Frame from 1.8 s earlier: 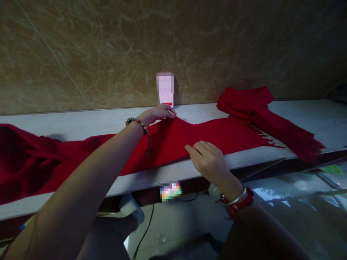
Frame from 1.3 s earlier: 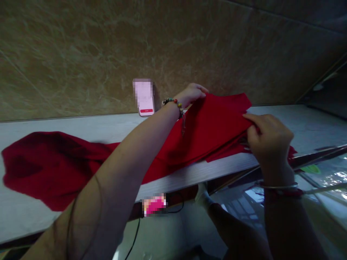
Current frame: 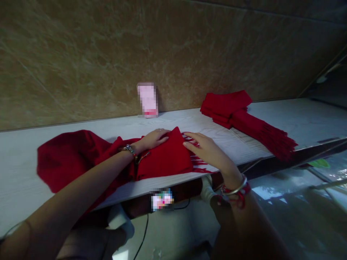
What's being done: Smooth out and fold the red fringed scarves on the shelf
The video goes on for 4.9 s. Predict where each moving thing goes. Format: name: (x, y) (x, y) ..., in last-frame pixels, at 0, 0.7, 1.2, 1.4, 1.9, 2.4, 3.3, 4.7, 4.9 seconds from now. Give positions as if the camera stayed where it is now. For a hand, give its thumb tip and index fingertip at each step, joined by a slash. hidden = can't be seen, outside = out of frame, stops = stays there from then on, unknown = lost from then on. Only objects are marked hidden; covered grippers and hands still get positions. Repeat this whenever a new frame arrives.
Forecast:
red fringed scarf: (144, 160) (125, 152) (121, 152) (120, 151) (127, 153) (130, 152) (128, 153) (138, 156) (136, 157)
left hand: (169, 137)/(173, 133) (162, 147)/(162, 137) (158, 149)/(158, 139) (154, 154)/(154, 142) (158, 154)/(158, 142) (160, 159)/(160, 145) (161, 159)/(155, 142) (110, 152)/(110, 141) (100, 149)/(103, 135)
right hand: (184, 143)/(181, 134) (179, 134)/(175, 129) (172, 151)/(170, 141) (171, 152)/(172, 141) (183, 153)/(179, 143) (171, 142)/(175, 133) (179, 140)/(180, 130) (190, 143)/(188, 135) (180, 142)/(178, 133)

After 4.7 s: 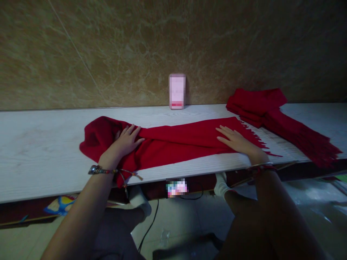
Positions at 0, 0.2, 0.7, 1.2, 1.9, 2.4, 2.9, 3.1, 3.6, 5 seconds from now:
left hand: (142, 137)/(140, 127) (137, 133)/(138, 120) (89, 118)/(83, 108) (104, 136)/(110, 121) (137, 148)/(143, 147) (133, 158)/(142, 157) (135, 160)/(143, 162) (137, 160)/(143, 161) (144, 160)/(147, 163) (165, 147)/(166, 140)
right hand: (217, 138)/(213, 130) (209, 135)/(206, 127) (188, 147)/(181, 140) (189, 145)/(181, 140) (191, 148)/(178, 147) (191, 155)/(179, 154) (192, 155)/(180, 154) (192, 155)/(181, 155) (192, 156)/(182, 157) (185, 150)/(179, 143)

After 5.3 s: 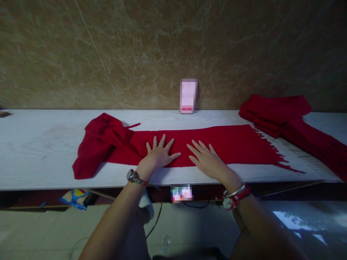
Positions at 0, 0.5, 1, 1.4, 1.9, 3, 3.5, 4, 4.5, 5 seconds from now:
left hand: (179, 153)/(172, 139) (181, 150)/(181, 139) (181, 150)/(178, 139) (188, 153)/(187, 141) (188, 153)/(185, 141) (187, 146)/(183, 137) (184, 149)/(179, 138) (171, 153)/(171, 142) (147, 162)/(158, 158) (145, 154)/(157, 154)
right hand: (190, 157)/(187, 145) (190, 152)/(188, 141) (223, 146)/(222, 137) (203, 147)/(199, 138) (257, 141)/(254, 135) (211, 134)/(208, 127) (195, 146)/(191, 137) (195, 145)/(192, 138) (180, 158)/(173, 152) (176, 160)/(166, 157)

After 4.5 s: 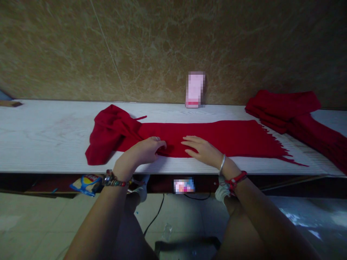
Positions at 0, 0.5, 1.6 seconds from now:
left hand: (155, 153)/(165, 150) (153, 145)/(164, 145) (148, 144)/(156, 146)
right hand: (186, 150)/(179, 144) (183, 151)/(172, 148) (182, 150)/(178, 154)

